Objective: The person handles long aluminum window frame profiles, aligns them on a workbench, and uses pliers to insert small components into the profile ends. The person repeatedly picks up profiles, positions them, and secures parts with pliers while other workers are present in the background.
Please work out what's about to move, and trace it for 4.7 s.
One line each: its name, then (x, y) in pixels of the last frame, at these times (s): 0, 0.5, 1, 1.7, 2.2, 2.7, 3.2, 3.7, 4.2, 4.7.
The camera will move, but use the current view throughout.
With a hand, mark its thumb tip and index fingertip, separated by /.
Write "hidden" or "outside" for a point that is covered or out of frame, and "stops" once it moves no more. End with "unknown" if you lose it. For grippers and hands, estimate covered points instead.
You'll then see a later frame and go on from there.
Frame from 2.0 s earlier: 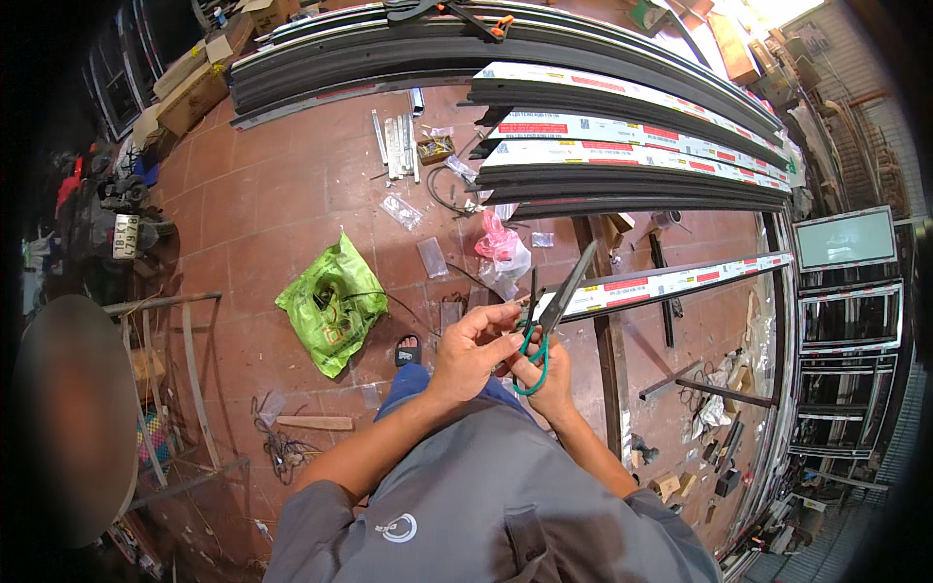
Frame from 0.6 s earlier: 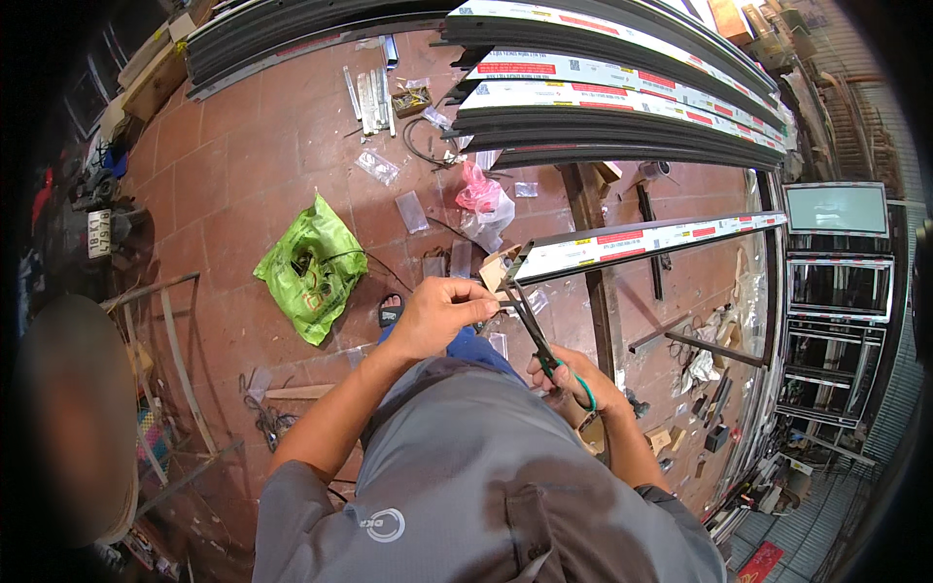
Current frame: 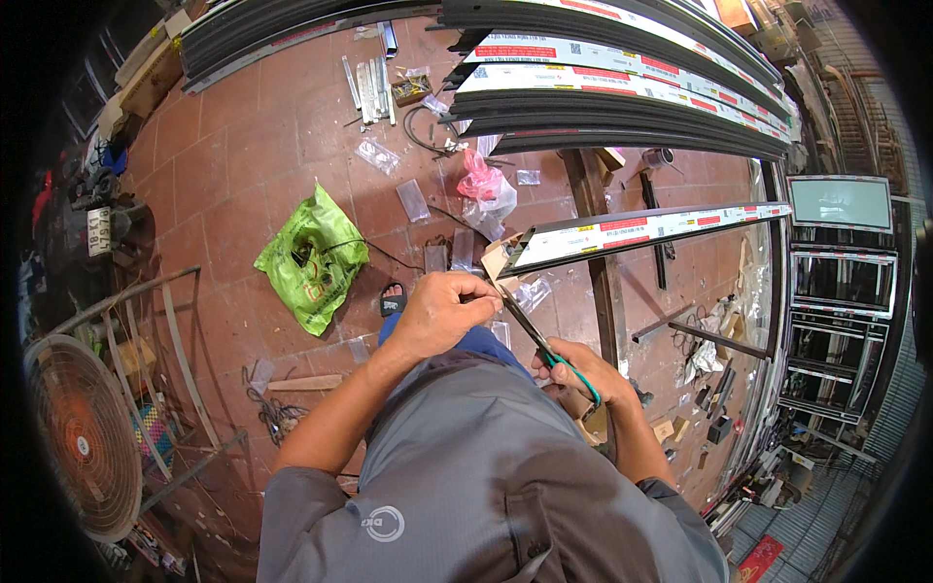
green-handled scissors: (536, 338) (538, 340) (537, 341) (537, 340) (569, 319) (608, 271) (586, 235) (594, 223) (601, 42) outside
left hand: (495, 304)/(492, 301) (495, 306)/(492, 304) (492, 310)/(492, 307) (494, 309)/(492, 307) (486, 296)/(485, 294) (487, 285)/(483, 282) stops
right hand: (556, 369)/(541, 369) (560, 373)/(546, 369) (551, 376)/(552, 369) (547, 374)/(553, 370) (550, 350)/(570, 353) (585, 298)/(604, 302) (571, 262)/(596, 259) (580, 254)/(604, 248) (613, 74)/(626, 62) outside

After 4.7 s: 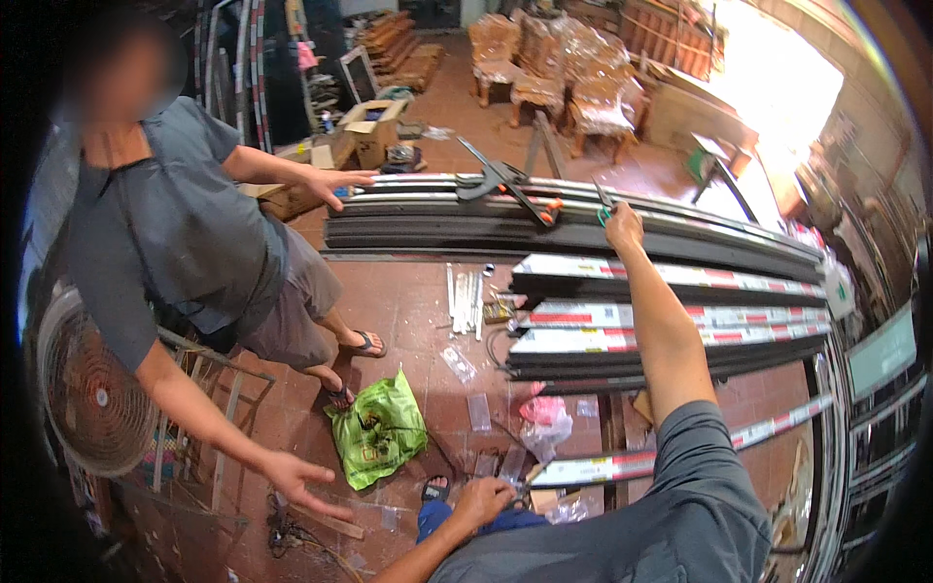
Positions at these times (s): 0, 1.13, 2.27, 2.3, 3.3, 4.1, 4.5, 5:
green-handled scissors: (605, 203) (576, 205) stops
long black rubber seal strip: (461, 475) (454, 478) (451, 485) (450, 484) (512, 488) stops
right hand: (610, 215)/(615, 213) (542, 495)/(556, 467) (536, 504)/(542, 495) (535, 502)/(540, 494) (534, 481)/(523, 490) (529, 486)/(525, 488) stops

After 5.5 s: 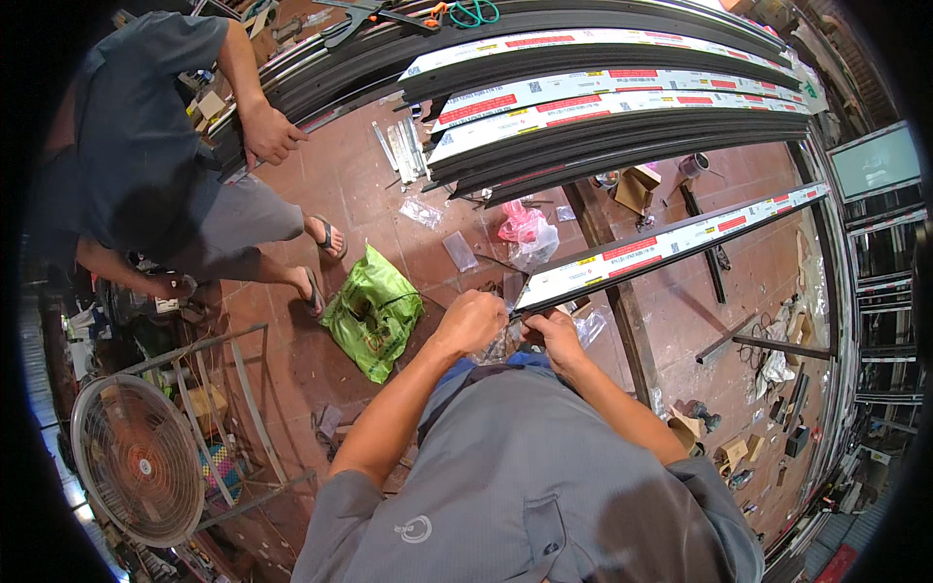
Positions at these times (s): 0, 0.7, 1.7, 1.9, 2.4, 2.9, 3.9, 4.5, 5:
long black rubber seal strip: (512, 318) (500, 322) (514, 315) (518, 307) (524, 299) (528, 304) (409, 347) stops
left hand: (505, 320)/(501, 315) (497, 330)/(494, 328) (510, 321)/(502, 321) (516, 317)/(508, 318) (525, 309)/(517, 311) (524, 308)/(518, 316) (553, 273)/(532, 317) stops
right hand: (528, 318)/(525, 321) (536, 315)/(530, 312) (568, 301)/(565, 299) (566, 296)/(565, 297) (563, 299)/(561, 308) (544, 311)/(546, 305) (549, 305)/(550, 298) (559, 297)/(558, 284) (595, 294)/(597, 277)

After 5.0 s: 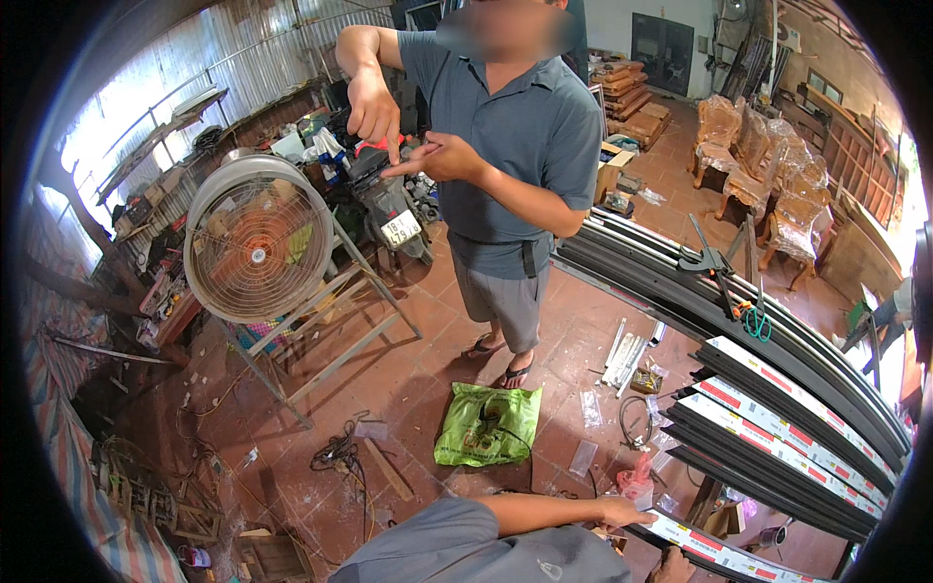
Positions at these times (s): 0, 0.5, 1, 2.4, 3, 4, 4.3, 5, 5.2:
long black rubber seal strip: (532, 474) (538, 476) (539, 473) (614, 522) (605, 521) (571, 510) (553, 497) (605, 520) (584, 504)
left hand: (655, 519)/(609, 530) (654, 520)/(611, 531) (655, 520)/(614, 532) (609, 523)/(606, 523) (607, 523)/(606, 525) (543, 501)/(528, 498) (514, 482)/(496, 481) (596, 519)/(585, 523) (566, 501)/(558, 504)
right hand: (662, 550)/(671, 543) (678, 559)/(682, 554) (665, 552)/(675, 543) (620, 528)/(615, 530) (610, 521)/(602, 529) (609, 522)/(604, 531) (614, 520)/(606, 526) (668, 528)/(659, 522) (668, 526)/(657, 523)

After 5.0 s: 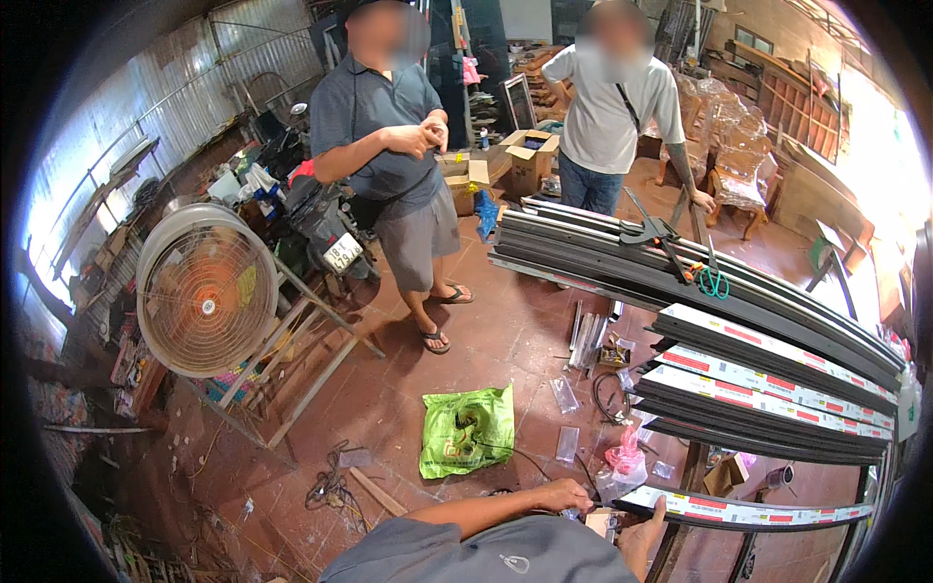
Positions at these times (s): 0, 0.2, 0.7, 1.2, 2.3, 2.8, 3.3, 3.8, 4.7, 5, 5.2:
long black rubber seal strip: (598, 504) (573, 492) (521, 456) (637, 481) (634, 512) (656, 486) (636, 551) (634, 535) (677, 548) (665, 534) (647, 530)
left hand: (589, 505)/(578, 510) (554, 494)/(547, 498) (451, 450)/(454, 452) (629, 491)/(621, 486) (572, 523)/(565, 510) (636, 563)/(626, 543) (622, 564)/(617, 552) (624, 551)/(616, 540) (603, 519)/(597, 519) (644, 535)/(639, 531) (645, 536)/(636, 535)
right hand: (664, 500)/(653, 495) (663, 497)/(652, 496) (612, 513)/(601, 513) (590, 507)/(597, 493) (794, 536)/(804, 503) (675, 544)/(648, 538) (661, 544)/(655, 541) (643, 536)/(632, 540) (800, 572)/(792, 571) (755, 561)/(744, 555) (648, 530)/(638, 531)

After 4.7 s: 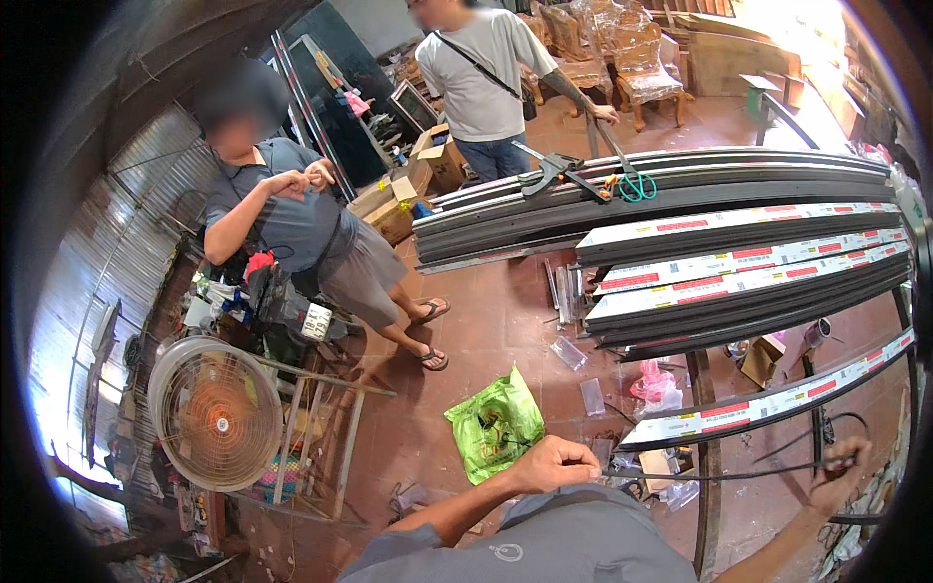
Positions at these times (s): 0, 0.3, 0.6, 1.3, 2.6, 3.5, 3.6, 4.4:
long black rubber seal strip: (700, 477) (674, 470) (662, 466) (663, 476) (652, 493) (621, 482) (620, 481) (603, 462)
left hand: (597, 476)/(594, 478) (647, 479)/(644, 475) (659, 474)/(652, 475) (622, 491)/(612, 489) (519, 498)/(509, 493) (444, 449)/(441, 447) (447, 449)/(444, 445) (584, 473)/(586, 473)
right hand: (863, 446)/(853, 448) (809, 449)/(793, 447) (666, 465)/(657, 469) (714, 453)/(703, 456) (764, 461)/(763, 454) (774, 457)/(767, 453) (764, 455)/(756, 451) (614, 481)/(629, 464)

